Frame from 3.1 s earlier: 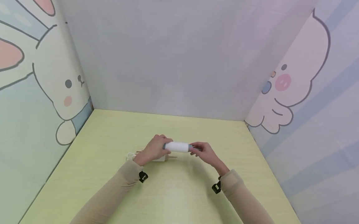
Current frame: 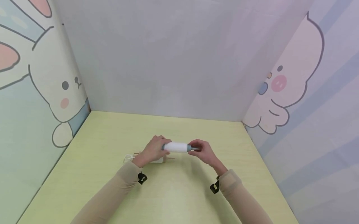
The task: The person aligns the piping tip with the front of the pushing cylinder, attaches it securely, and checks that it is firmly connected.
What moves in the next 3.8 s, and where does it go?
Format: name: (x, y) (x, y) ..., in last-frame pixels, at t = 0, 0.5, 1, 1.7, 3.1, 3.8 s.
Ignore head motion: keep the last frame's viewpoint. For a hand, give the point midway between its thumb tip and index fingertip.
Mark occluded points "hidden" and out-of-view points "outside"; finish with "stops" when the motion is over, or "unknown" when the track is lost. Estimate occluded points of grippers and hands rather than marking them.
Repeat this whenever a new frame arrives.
white piping cylinder with blue-grey ends: (177, 147) (179, 147) (180, 147) (184, 146) (186, 150) (186, 150)
left hand: (171, 150) (172, 150) (174, 149) (177, 148) stops
right hand: (189, 150) (190, 150) (192, 150) (194, 149) (196, 152) (196, 152)

